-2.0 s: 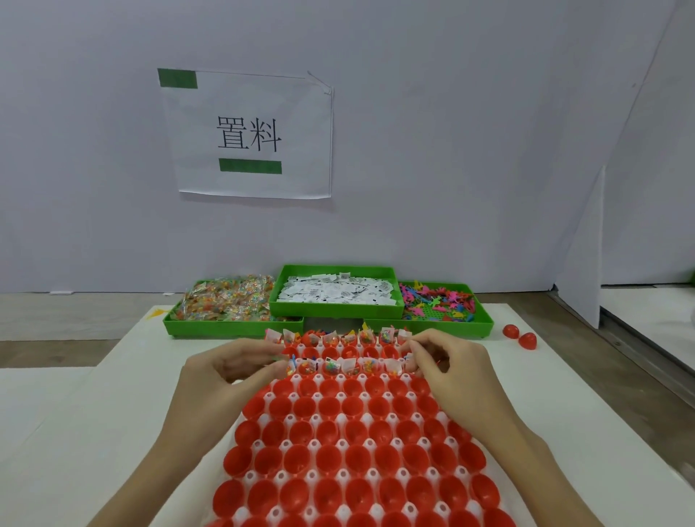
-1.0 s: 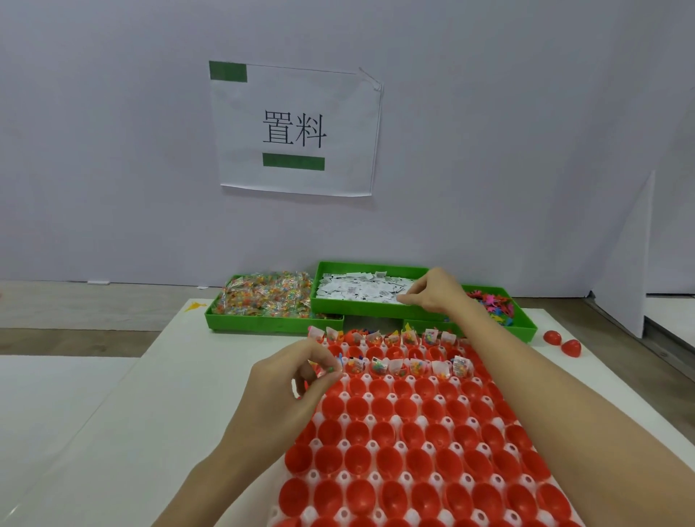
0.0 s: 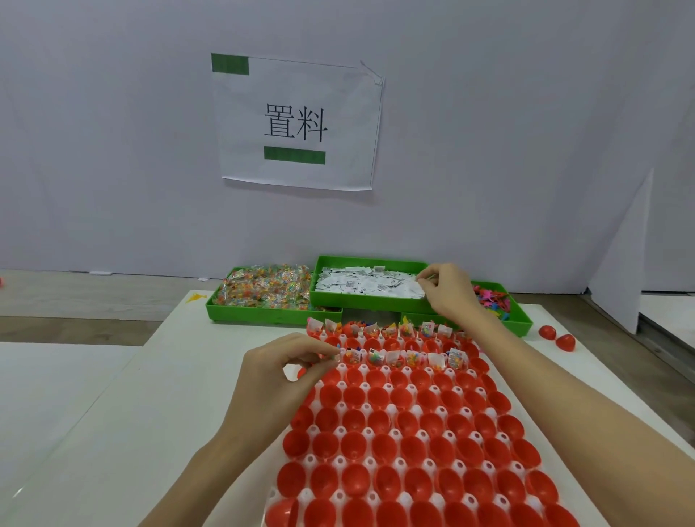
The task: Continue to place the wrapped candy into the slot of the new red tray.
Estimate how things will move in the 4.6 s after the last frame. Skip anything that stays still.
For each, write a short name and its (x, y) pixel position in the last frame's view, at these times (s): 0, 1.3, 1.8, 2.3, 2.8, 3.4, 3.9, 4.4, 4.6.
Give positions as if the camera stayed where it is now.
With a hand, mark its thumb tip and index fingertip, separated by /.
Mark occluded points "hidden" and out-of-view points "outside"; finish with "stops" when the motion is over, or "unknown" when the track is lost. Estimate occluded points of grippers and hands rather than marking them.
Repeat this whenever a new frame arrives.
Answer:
wrapped candy: hidden (361, 387) (386, 395) (365, 377) (352, 367) (318, 352) (378, 391) (387, 400) (398, 405)
folded white paper slip: (420, 281) (383, 374) (381, 382) (360, 369) (349, 359) (316, 344) (375, 380) (423, 359) (439, 352)
small pink plastic toy: hidden hidden hidden hidden hidden (475, 283) (381, 369) (384, 375) (398, 382)
left hand: (332, 364)/(339, 351) (364, 373)/(367, 364) (380, 391)/(380, 370) (364, 373)/(364, 362) (351, 362)/(352, 353) (315, 346)/(318, 341) (375, 384)/(371, 362) (379, 393)/(382, 376) (388, 400)/(392, 379)
right hand: (422, 278)/(420, 277) (389, 372)/(381, 358) (399, 381)/(387, 377) (488, 295)/(475, 294) (473, 317)/(477, 313) (475, 287)/(474, 289) (378, 378)/(369, 371) (386, 391)/(381, 379) (396, 398)/(396, 385)

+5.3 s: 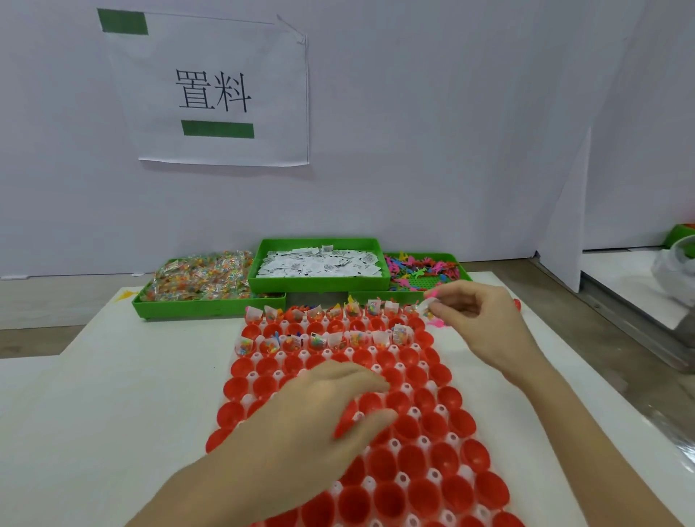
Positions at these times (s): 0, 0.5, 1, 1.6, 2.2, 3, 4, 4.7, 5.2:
wrapped candy: (424, 311) (422, 339) hidden hidden hidden hidden hidden hidden hidden
small pink plastic toy: (430, 293) (424, 326) (418, 331) hidden hidden hidden hidden hidden hidden
left hand: (400, 415)/(400, 377) (458, 391)/(431, 351) (454, 392)/(435, 347) (453, 384)/(428, 359) (452, 390)/(433, 353) (181, 312)/(186, 299) (180, 295)/(178, 285) (210, 302)/(219, 299) (207, 282)/(214, 275)
right hand: (431, 307)/(428, 298) (425, 335)/(422, 330) (416, 330)/(417, 336) (420, 330)/(420, 333) (421, 335)/(426, 323) (397, 339)/(398, 330) (402, 329)/(404, 325) (410, 310)/(404, 317) (408, 310)/(401, 317)

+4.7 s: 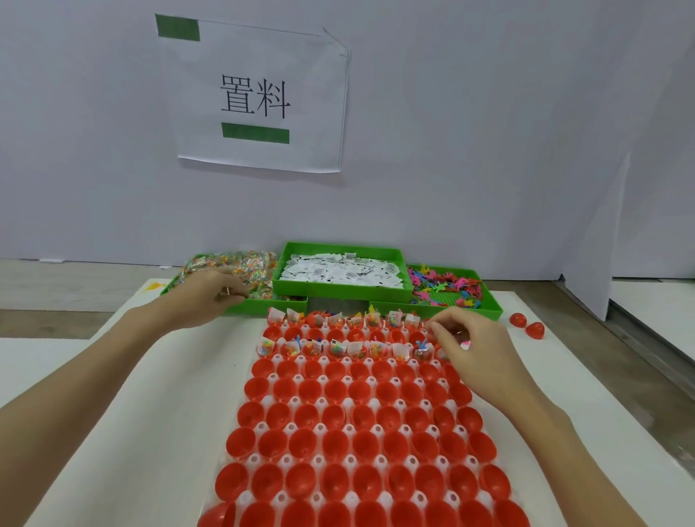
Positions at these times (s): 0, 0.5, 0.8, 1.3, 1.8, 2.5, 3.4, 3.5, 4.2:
wrapped candy: hidden (243, 280) (277, 339) hidden hidden (299, 350) (330, 381) (327, 376) (312, 371)
folded white paper slip: hidden hidden hidden hidden (390, 279) (366, 333) (326, 369) (321, 367) (308, 358)
left hand: (235, 300)/(243, 298) (235, 281)/(243, 275) (268, 340)/(283, 332) (270, 346)/(282, 334) (275, 350)/(287, 341) (294, 355)/(294, 349) (322, 386)/(326, 364) (317, 382)/(317, 364) (306, 371)/(304, 356)
right hand: (434, 326)/(427, 332) (432, 325)/(425, 332) (423, 323)/(410, 315) (378, 290)/(378, 286) (384, 284)/(397, 284) (366, 334)/(357, 330) (343, 373)/(332, 367) (370, 347)/(354, 341) (469, 306)/(470, 297)

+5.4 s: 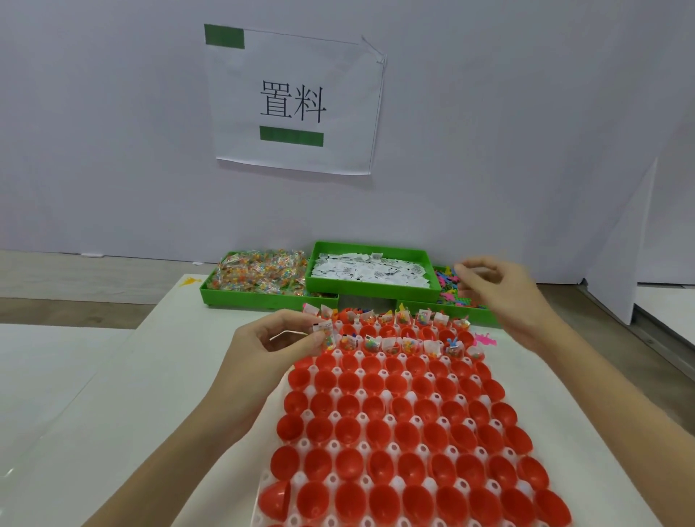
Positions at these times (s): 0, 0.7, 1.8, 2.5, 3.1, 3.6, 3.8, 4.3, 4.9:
wrapped candy: (326, 338) (366, 366) (313, 371) (301, 379) hidden hidden hidden (299, 379) (299, 379)
folded white paper slip: (323, 328) (363, 359) (311, 363) (299, 372) hidden hidden hidden (296, 374) (296, 374)
small plastic toy: (456, 269) (367, 349) hidden hidden hidden hidden hidden hidden hidden
left hand: (324, 336)/(323, 326) (364, 369)/(358, 353) (298, 391)/(250, 419) (293, 394)/(250, 421) (292, 394)/(250, 426) (293, 395)/(251, 426) (296, 392)/(252, 425) (303, 388)/(254, 424) (276, 361)/(245, 389)
right hand: (456, 268)/(451, 268) (375, 359)/(366, 352) (316, 361)/(319, 355) (318, 365)/(300, 369) (303, 361)/(299, 366) (299, 369)/(297, 363) (302, 363)/(298, 359) (326, 333)/(322, 343) (456, 303)/(431, 314)

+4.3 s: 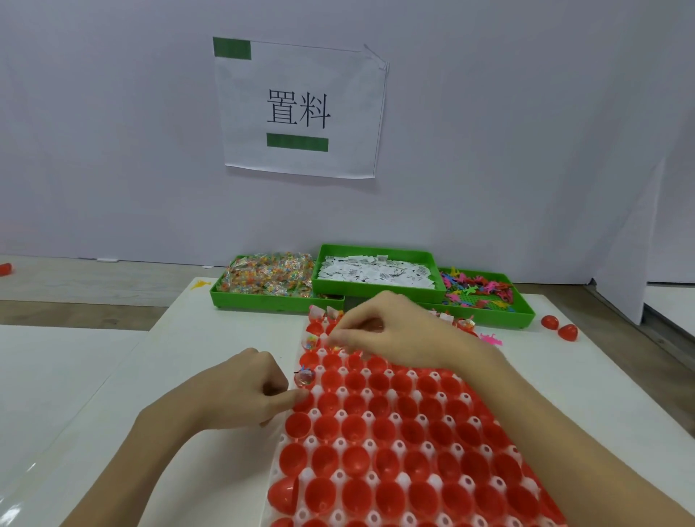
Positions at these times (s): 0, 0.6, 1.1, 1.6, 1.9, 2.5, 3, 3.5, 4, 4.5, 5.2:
wrapped candy: hidden hidden hidden (286, 278) (324, 311) (311, 340) hidden hidden hidden hidden (374, 360)
folded white paper slip: hidden hidden hidden hidden hidden hidden hidden hidden (399, 278) (436, 265) (383, 344)
left hand: (310, 387)/(262, 421) (283, 361)/(253, 388) (271, 294)/(283, 279) (282, 283)/(286, 282) (316, 309)/(329, 307) (302, 332)/(307, 337) (310, 342)/(314, 346) (309, 342)/(312, 348) (306, 342)/(309, 349) (309, 336)/(315, 343) (371, 363)/(366, 349)
right hand: (331, 333)/(328, 343) (458, 303)/(434, 313) (460, 305)/(442, 317) (462, 306)/(443, 320) (461, 305)/(442, 319) (440, 301)/(426, 288) (384, 278)/(395, 280) (398, 277)/(400, 284) (404, 277)/(400, 273) (440, 256)/(439, 265) (391, 345)/(386, 336)

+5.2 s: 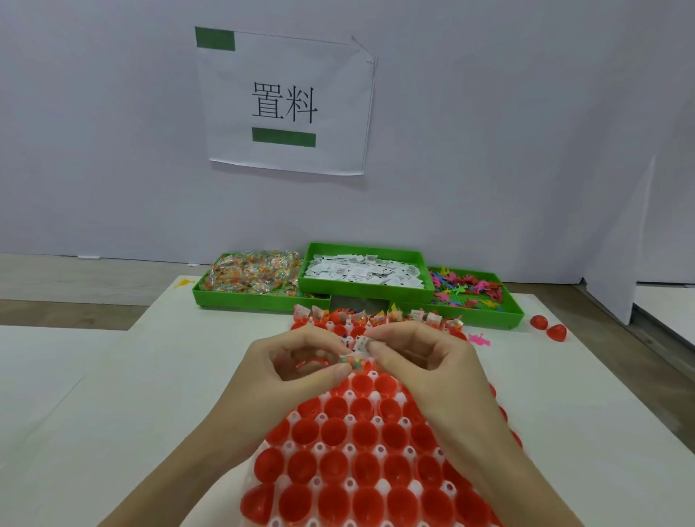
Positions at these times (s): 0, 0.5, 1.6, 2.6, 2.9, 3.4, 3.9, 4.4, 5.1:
wrapped candy: (353, 362) (352, 349) (313, 332) (335, 351) (338, 362) (332, 367) (314, 374) (310, 381) (306, 383)
folded white paper slip: (363, 346) (353, 343) (312, 324) (336, 359) (337, 368) (325, 373) (315, 377) (312, 378) (307, 380)
small blue plastic toy: hidden hidden hidden (353, 337) (343, 349) (342, 358) (316, 363) (314, 374) (309, 376)
left hand: (349, 366)/(346, 351) (345, 356)/(337, 324) (307, 334)/(306, 322) (330, 362)/(329, 349) (333, 367)/(331, 348) (331, 376)/(330, 348) (321, 399)/(257, 422) (319, 407)/(288, 435) (320, 405)/(264, 429)
right hand: (371, 346)/(366, 337) (362, 359)/(355, 343) (456, 303)/(458, 301) (360, 339)/(355, 330) (352, 355)/(343, 346) (342, 370)/(335, 353) (317, 363)/(317, 359) (307, 380)/(309, 372) (312, 351)/(308, 352)

